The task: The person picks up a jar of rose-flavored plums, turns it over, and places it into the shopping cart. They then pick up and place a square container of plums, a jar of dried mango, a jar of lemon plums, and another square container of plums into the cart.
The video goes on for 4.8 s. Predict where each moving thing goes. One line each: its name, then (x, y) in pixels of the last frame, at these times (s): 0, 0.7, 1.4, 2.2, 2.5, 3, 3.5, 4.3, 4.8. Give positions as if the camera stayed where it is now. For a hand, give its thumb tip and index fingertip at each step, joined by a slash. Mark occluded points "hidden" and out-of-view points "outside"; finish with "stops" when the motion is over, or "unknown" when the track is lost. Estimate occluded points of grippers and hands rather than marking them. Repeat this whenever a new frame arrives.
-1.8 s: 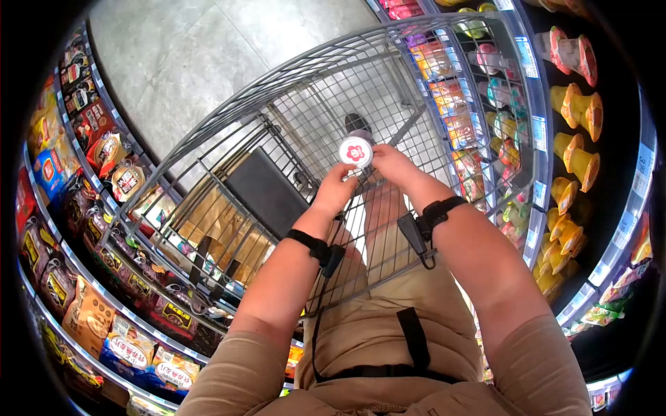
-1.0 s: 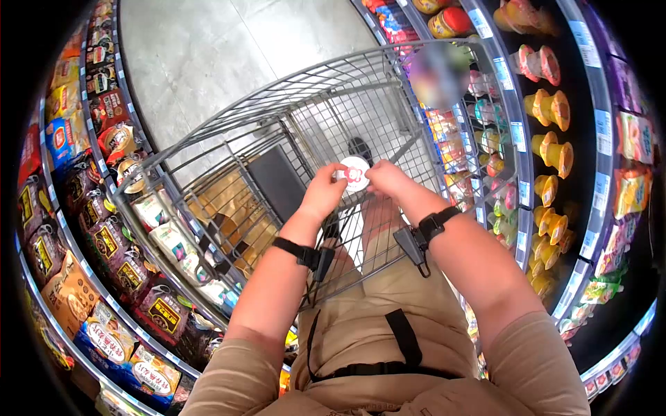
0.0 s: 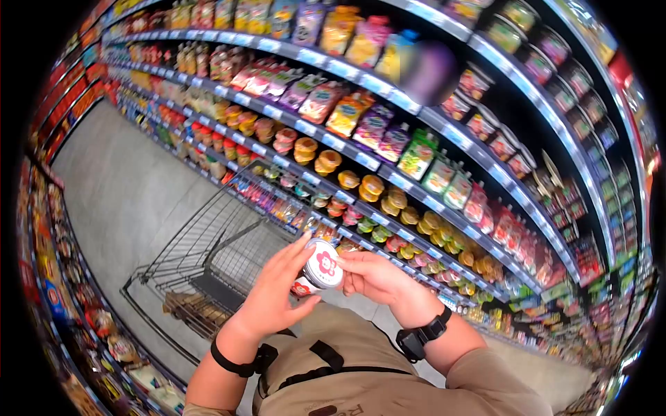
round plum jar with flower lid: (318, 268) (496, 245) (540, 244) (550, 171) (544, 147) (537, 138) (531, 131) (519, 132) (520, 131)
left hand: (314, 296)/(313, 246) (505, 254)/(488, 200) (542, 259)/(537, 214) (529, 176)/(550, 154) (523, 152)/(542, 139) (512, 141)/(525, 124) (514, 135)/(521, 117) (506, 135)/(514, 114) (507, 136)/(516, 113)
right hand: (340, 255)/(329, 263) (507, 262)/(492, 249) (535, 266)/(529, 241) (556, 184)/(543, 166) (547, 159)/(539, 142) (537, 147)/(539, 132) (531, 133)/(530, 126) (516, 138)/(520, 129) (516, 136)/(522, 129)

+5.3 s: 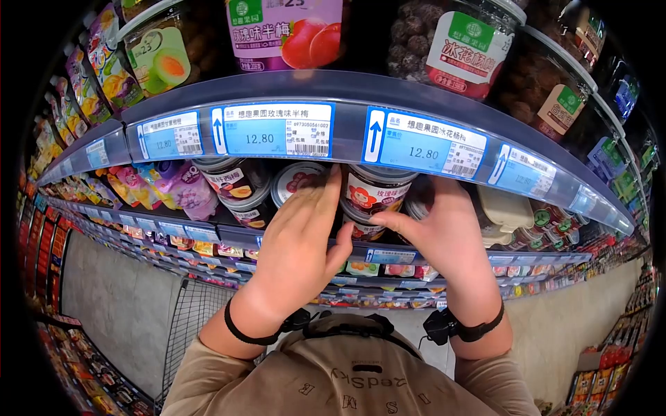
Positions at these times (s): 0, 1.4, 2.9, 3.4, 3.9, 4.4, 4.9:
gray wire shopping cart: (200, 328) (200, 328) outside outside outside outside outside
left hand: (342, 224)/(340, 165) (254, 394)/(246, 384) (260, 415)/(243, 406) outside/(266, 407) outside/(284, 414) outside/(285, 415) outside
right hand: (378, 217)/(410, 162) (470, 356)/(466, 353) outside outside outside (489, 415)/(485, 413) (487, 409)/(482, 407)

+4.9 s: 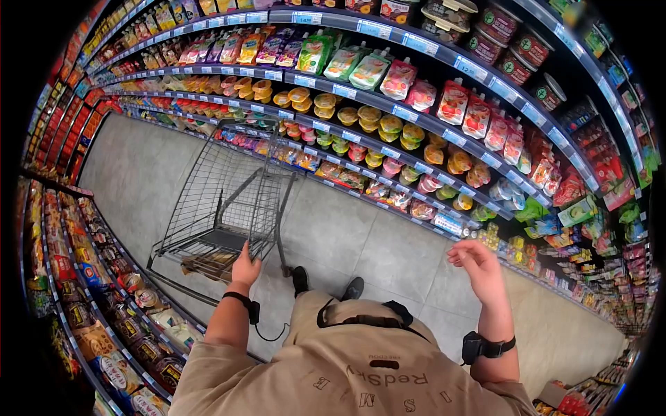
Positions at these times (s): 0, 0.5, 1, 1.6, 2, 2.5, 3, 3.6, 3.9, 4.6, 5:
gray wire shopping cart: (227, 208) (239, 214) (240, 214) (242, 216) (240, 212) (234, 210) stops
square plum container with cream lid: (451, 9) (451, 9) (451, 9) (451, 9) (451, 9) (451, 9) (451, 9) (452, 9) (452, 8) (456, 7) (450, 33)
left hand: (258, 258)/(246, 239) (262, 268)/(251, 248) (266, 271)/(258, 257) (261, 269)/(256, 257) (263, 252)/(260, 243) (314, 118)/(319, 100) (399, 4)/outside outside (426, 5)/outside (422, 8)/outside (429, 47)/(444, 23)
right hand: (460, 251)/(455, 246) (430, 229)/(423, 224) (440, 228)/(433, 222) (473, 243)/(467, 238) (495, 248)/(490, 243) (494, 180)/(489, 174) (481, 65)/(481, 49) (470, 34)/(476, 11) (471, 32)/(475, 6) (488, 48)/(483, 20) (500, 79)/(484, 50)

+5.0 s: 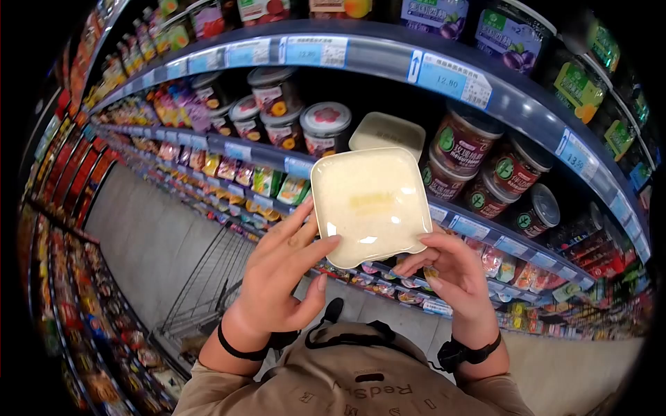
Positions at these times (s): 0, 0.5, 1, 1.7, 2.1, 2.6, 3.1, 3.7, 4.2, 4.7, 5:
square plum container with cream lid: (370, 205) (301, 293) (213, 329) (185, 352) (198, 340) (236, 333) (259, 329) stops
left hand: (314, 274)/(335, 233) (286, 329)/(281, 324) (198, 347)/(191, 337) (176, 367)/(166, 354) (186, 351)/(182, 341) (224, 338)/(230, 339) (249, 334)/(253, 337) (251, 331)/(253, 333) (239, 329)/(241, 328) (191, 347)/(191, 341) (175, 365)/(173, 359)
right hand: (431, 283)/(414, 236) (346, 312)/(334, 301) (237, 335)/(230, 313) (189, 348)/(194, 344) (201, 329)/(205, 330) (233, 320)/(235, 322) (254, 318)/(257, 321) (258, 323)/(262, 324) (255, 321)/(259, 322) (231, 302)/(232, 304) (224, 301)/(223, 302)

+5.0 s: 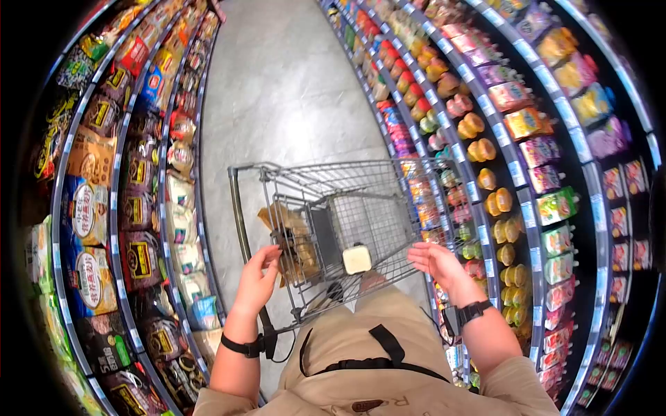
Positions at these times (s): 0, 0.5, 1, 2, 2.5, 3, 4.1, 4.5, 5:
square plum container with cream lid: (614, 320) (614, 320) (614, 320) (614, 320) (614, 320) (614, 323) (604, 341) (592, 340) (530, 317)
left hand: (276, 259)/(276, 246) (318, 262)/(323, 249) (418, 266)/(426, 252) (592, 336)/(605, 327) (606, 330)/(620, 317) (609, 327)/(621, 316) (589, 362)/(600, 352) (573, 361)/(587, 349) (484, 351)/(503, 333)
right hand: (425, 250)/(414, 243) (477, 317)/(470, 308) (516, 359)/(514, 349) (579, 395)/(591, 380) (593, 373)/(609, 353) (595, 364)/(612, 344) (577, 387)/(593, 363) (575, 380)/(588, 353) (550, 353)/(542, 320)

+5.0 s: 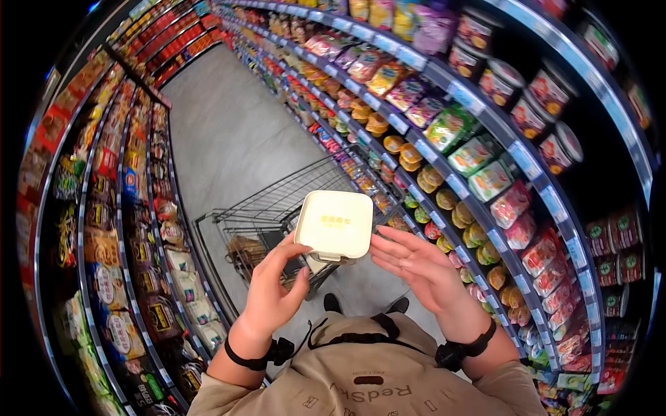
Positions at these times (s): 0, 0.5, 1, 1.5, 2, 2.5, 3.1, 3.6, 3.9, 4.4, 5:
square plum container with cream lid: (335, 225) (256, 247) (278, 256) (304, 259) (320, 267) (320, 268) (313, 258) stops
left hand: (302, 267)/(305, 246) (241, 266)/(241, 261) (254, 251)/(258, 248) (288, 255)/(288, 256) (307, 266)/(308, 269) (308, 266)/(307, 269) (292, 250)/(293, 248) (225, 262)/(227, 256) (221, 262)/(224, 257) (259, 239)/(264, 233) (333, 230)/(343, 225)
right hand: (404, 257)/(380, 227) (266, 252)/(265, 241) (285, 250)/(285, 256) (308, 250)/(310, 254) (320, 254)/(322, 258) (321, 255)/(324, 258) (321, 247)/(323, 252) (336, 222)/(332, 222) (383, 241)/(377, 236) (449, 299)/(446, 286) (497, 352)/(497, 339)

